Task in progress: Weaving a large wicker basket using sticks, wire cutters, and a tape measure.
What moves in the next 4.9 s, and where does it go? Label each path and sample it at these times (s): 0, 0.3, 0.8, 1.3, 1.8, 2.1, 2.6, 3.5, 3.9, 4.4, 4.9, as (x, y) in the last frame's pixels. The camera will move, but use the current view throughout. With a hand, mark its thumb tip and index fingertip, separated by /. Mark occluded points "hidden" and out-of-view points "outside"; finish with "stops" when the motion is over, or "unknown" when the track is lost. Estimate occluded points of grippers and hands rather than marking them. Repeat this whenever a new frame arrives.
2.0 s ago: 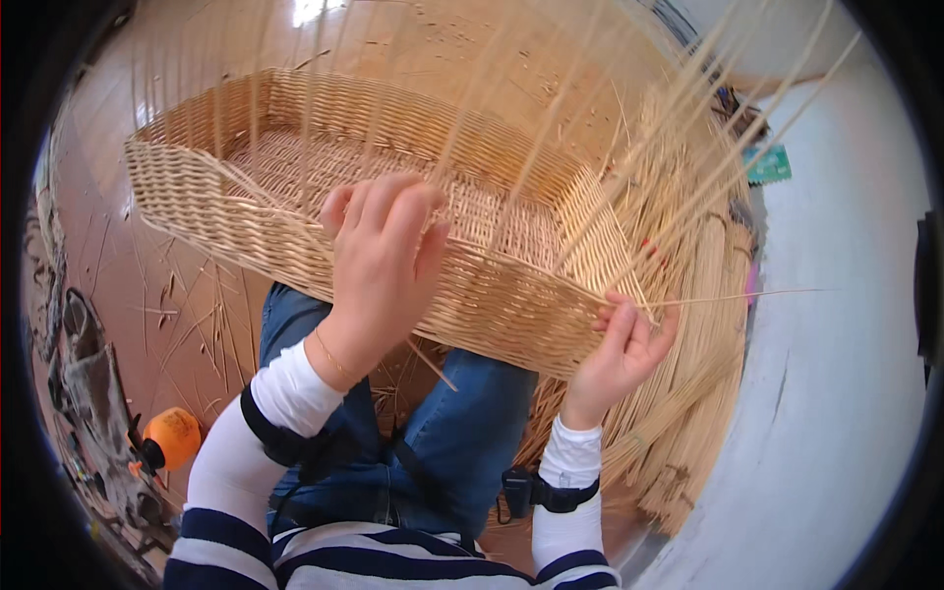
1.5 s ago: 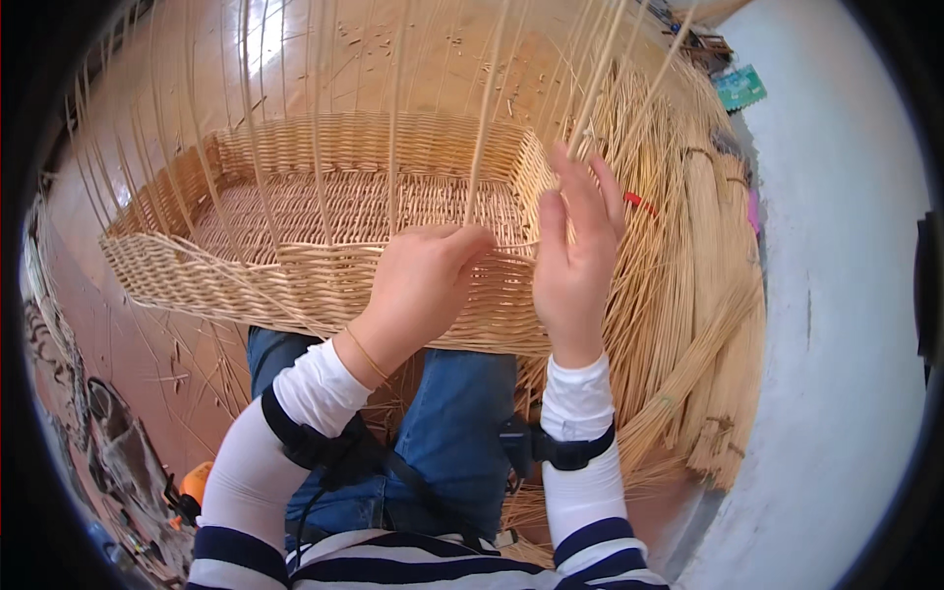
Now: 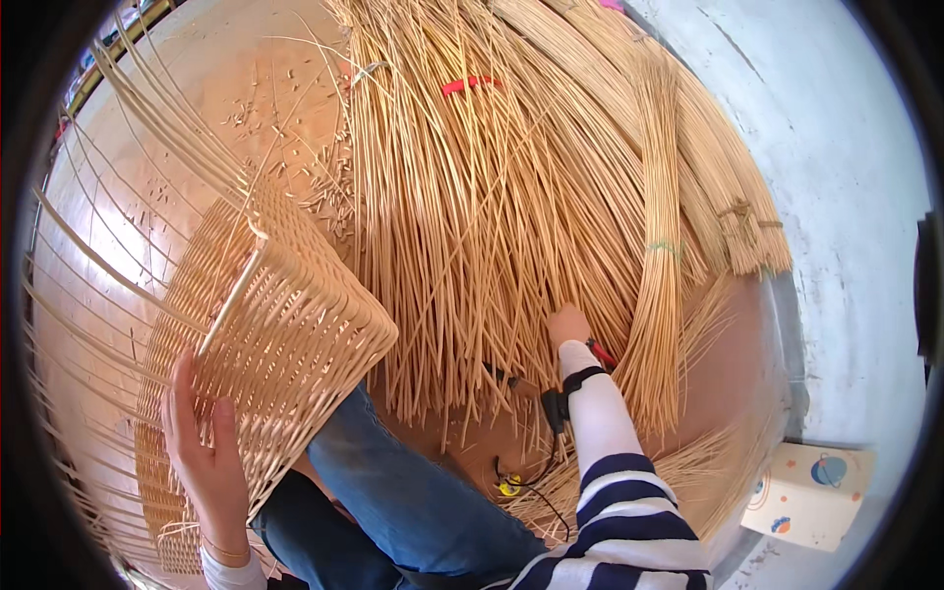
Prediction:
large rectangular wicker basket: (258, 361) (249, 365) (249, 370) (240, 365) (240, 365) (240, 365) (240, 365) (234, 378) (228, 387) (225, 404) (216, 421)
long thin wicker stick: hidden (590, 265) (561, 290) (562, 321) (444, 383) (374, 355) (176, 546) (165, 507) (142, 476) (150, 505) (153, 496)
left hand: (211, 400)/(184, 353) (212, 419)/(178, 372) (284, 490)/(277, 473) (465, 491)/(457, 456) (449, 516)/(466, 499) (420, 511)/(430, 476) (167, 582)/(158, 575) (177, 466)/(179, 462) (142, 465)/(138, 461) (151, 501)/(130, 488) (162, 495)/(152, 491)
right hand: (556, 310)/(564, 312) (583, 262)/(582, 270) (562, 269)/(558, 274) (564, 278)/(539, 294) (559, 341)/(596, 304) (429, 515)/(416, 517) (354, 497)/(347, 480) (180, 403)/(161, 399) (206, 411)/(192, 412) (224, 405)/(197, 412) (181, 472)/(171, 443)

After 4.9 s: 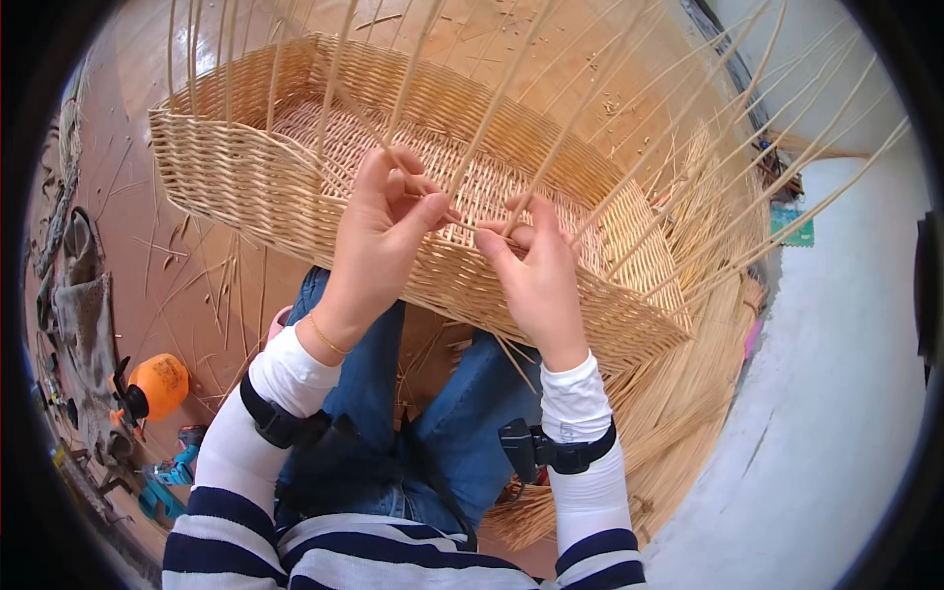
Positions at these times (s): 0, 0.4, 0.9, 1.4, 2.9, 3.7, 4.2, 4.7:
large rectangular wicker basket: (428, 199) (423, 194) (426, 197) (462, 204) (594, 267) (627, 285) (580, 271) (579, 257)
long thin wicker stick: (383, 147) (557, 148) (652, 237) (655, 318) hidden hidden hidden hidden
yellow tape measure: hidden hidden hidden hidden (376, 445) (550, 374) (488, 356) (467, 355)
left hand: (438, 194)/(421, 164) (507, 210)/(523, 140) (519, 212)/(524, 182) (551, 254)/(545, 242) (563, 211)/(587, 168) (540, 382)/(527, 368) (560, 191)/(553, 180) (570, 166)/(555, 163)
right hand: (484, 231)/(499, 206) (498, 219)/(507, 216) (640, 232)/(695, 205) (635, 302)/(639, 293) (378, 442)/(400, 446) (518, 372)/(579, 322) (477, 328)/(469, 323) (484, 314)/(469, 309)

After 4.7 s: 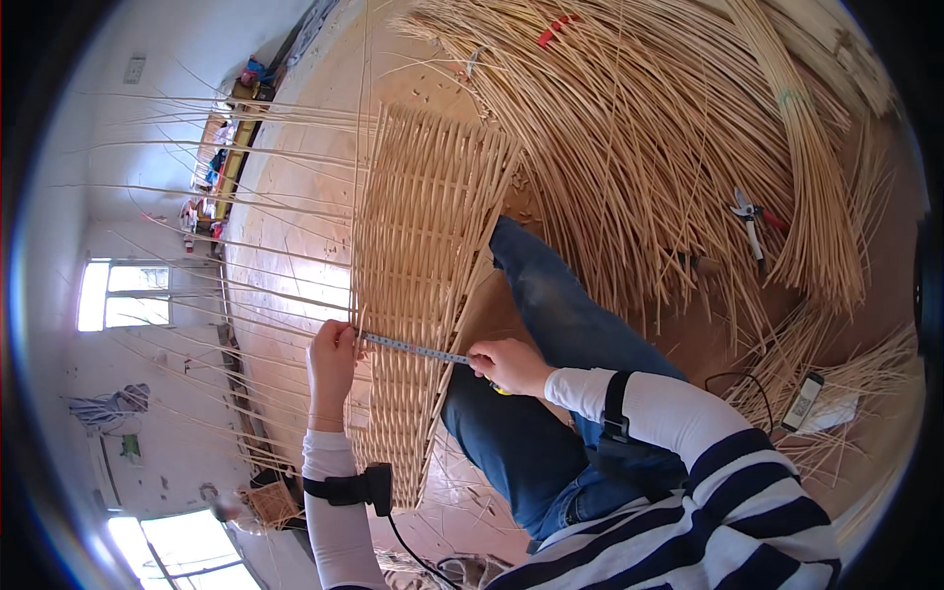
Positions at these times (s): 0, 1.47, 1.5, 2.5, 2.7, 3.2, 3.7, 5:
large rectangular wicker basket: (420, 288) (419, 276) (420, 276) (420, 296) (414, 292) (433, 267) (397, 295) (397, 353)
yellow tape measure: (500, 383) (534, 327) (534, 327) (505, 305) (560, 303) (661, 238) stops
red and white handled wire cutters: (751, 221) (751, 221) (751, 221) (751, 221) (751, 221) (749, 218) (768, 220) (392, 357)
left hand: (347, 330)/(352, 333) (360, 280)/(357, 263) (360, 280)/(358, 263) (349, 277)/(349, 264) (347, 292)/(343, 267) (378, 308)/(376, 290) (396, 291)/(391, 303) (393, 276)/(398, 277)
right hand: (473, 361)/(476, 366) (507, 299)/(506, 303) (506, 298)/(506, 303) (497, 296)/(491, 290) (554, 262)/(548, 261) (741, 250)/(752, 222) (757, 207)/(769, 186) (425, 357)/(465, 322)

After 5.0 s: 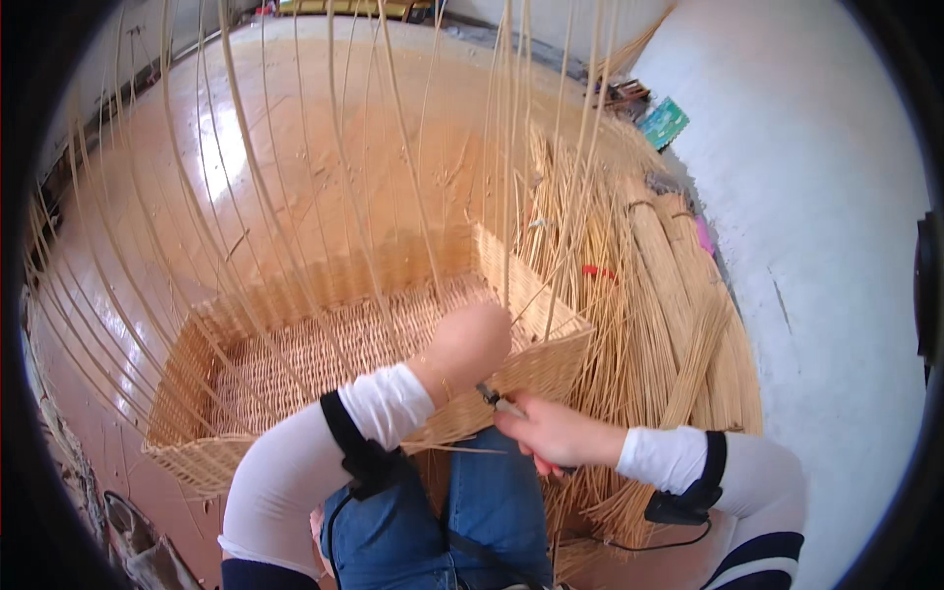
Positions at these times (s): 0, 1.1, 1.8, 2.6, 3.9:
large rectangular wicker basket: (369, 354) (423, 361) (438, 373) (388, 374) (390, 369)
red and white handled wire cutters: (506, 406) (591, 418) (552, 502) (623, 356) (541, 407)
left hand: (498, 336)/(490, 336) (609, 341)/(597, 337) (544, 370)/(555, 348) (556, 408)/(561, 365) (439, 405)/(452, 389)
right hand: (497, 417)/(507, 411) (577, 436)/(573, 410) (550, 518)/(535, 495) (598, 392)/(593, 363) (544, 422)/(537, 389)

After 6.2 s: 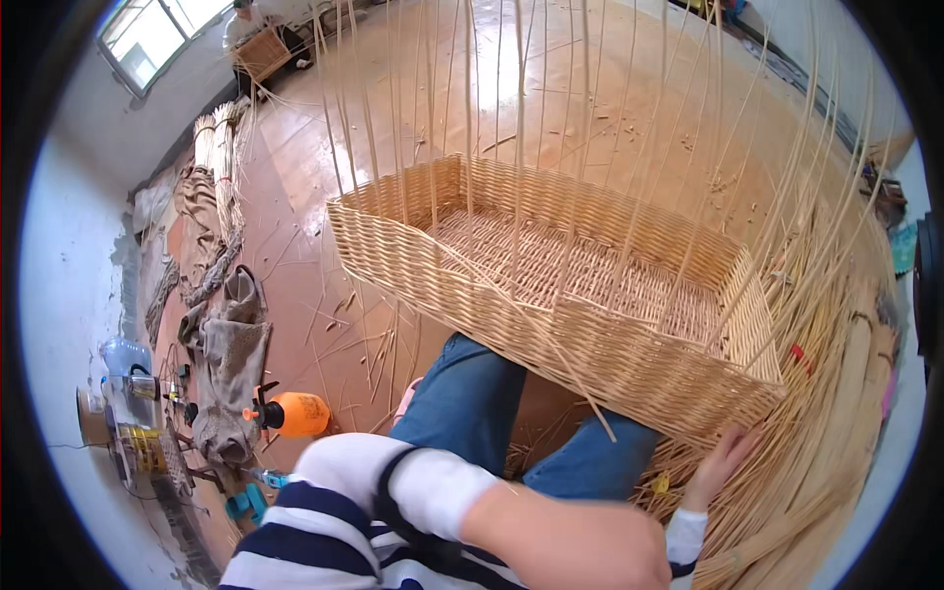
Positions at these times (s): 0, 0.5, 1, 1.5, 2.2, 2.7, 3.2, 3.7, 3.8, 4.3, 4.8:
large rectangular wicker basket: (561, 295) (564, 283) (605, 286) (659, 282) (657, 299) (612, 296) (600, 294) (624, 282) (629, 284) (644, 285) (640, 283)
yellow tape measure: (662, 481) (662, 481) (662, 481) (646, 484) (695, 500) (578, 487) (556, 513) (580, 487) (588, 481) (608, 423) (604, 412)
left hand: outside (419, 247)/(422, 225) (403, 267)/(413, 243) (493, 240)/(496, 211) (533, 277)/(536, 247) (570, 468)/(571, 463) (470, 270)/(485, 247) (562, 227)/(566, 212) (568, 222)/(569, 209) (589, 219)/(576, 222) (577, 210)/(569, 210)
right hand: (738, 430)/(759, 414) (764, 393)/(765, 391) (695, 476)/(701, 470) (637, 486)/(648, 475) (682, 494)/(687, 495) (553, 503)/(562, 485) (561, 479)/(557, 476) (580, 441)/(571, 445) (593, 441)/(583, 446) (612, 380)/(602, 376) (617, 369)/(606, 367)

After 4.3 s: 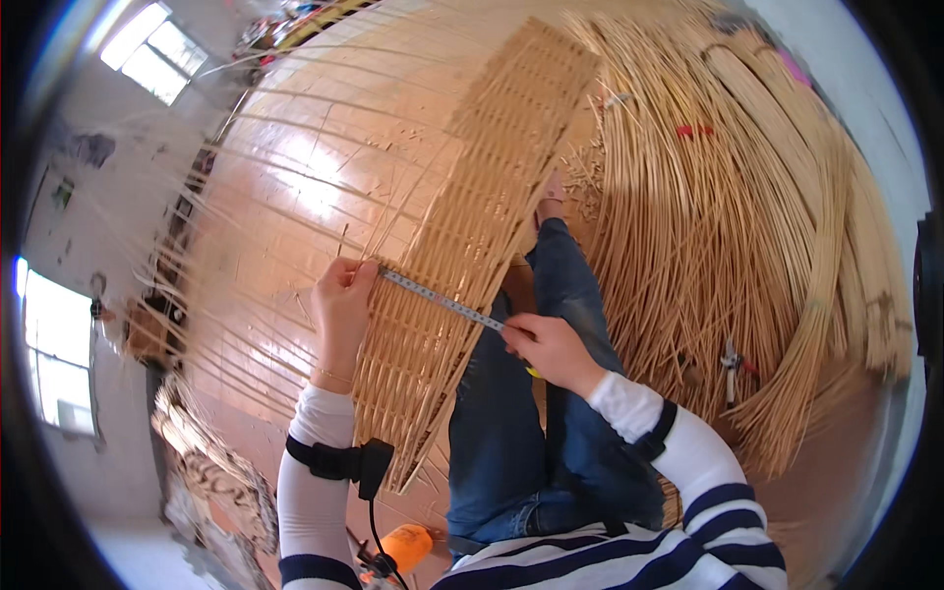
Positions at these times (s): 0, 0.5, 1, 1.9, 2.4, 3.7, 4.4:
large rectangular wicker basket: (465, 251) (462, 252) (442, 266) (448, 267) (450, 259) (460, 252) (469, 245)
yellow tape measure: (533, 364) (528, 358) (510, 411) (511, 448) (514, 422) (534, 368) (607, 375)
left hand: (373, 261)/(373, 269) (360, 265)/(362, 268) (337, 318)/(343, 313) (323, 353)/(325, 346) (328, 345)/(333, 341) (364, 285)/(350, 313) (362, 303)/(353, 309)
right hand: (508, 333)/(505, 336) (504, 322)/(503, 327) (480, 379)/(481, 386) (482, 420)/(491, 423) (490, 407)/(499, 407) (516, 355)/(522, 358) (614, 338)/(607, 341)

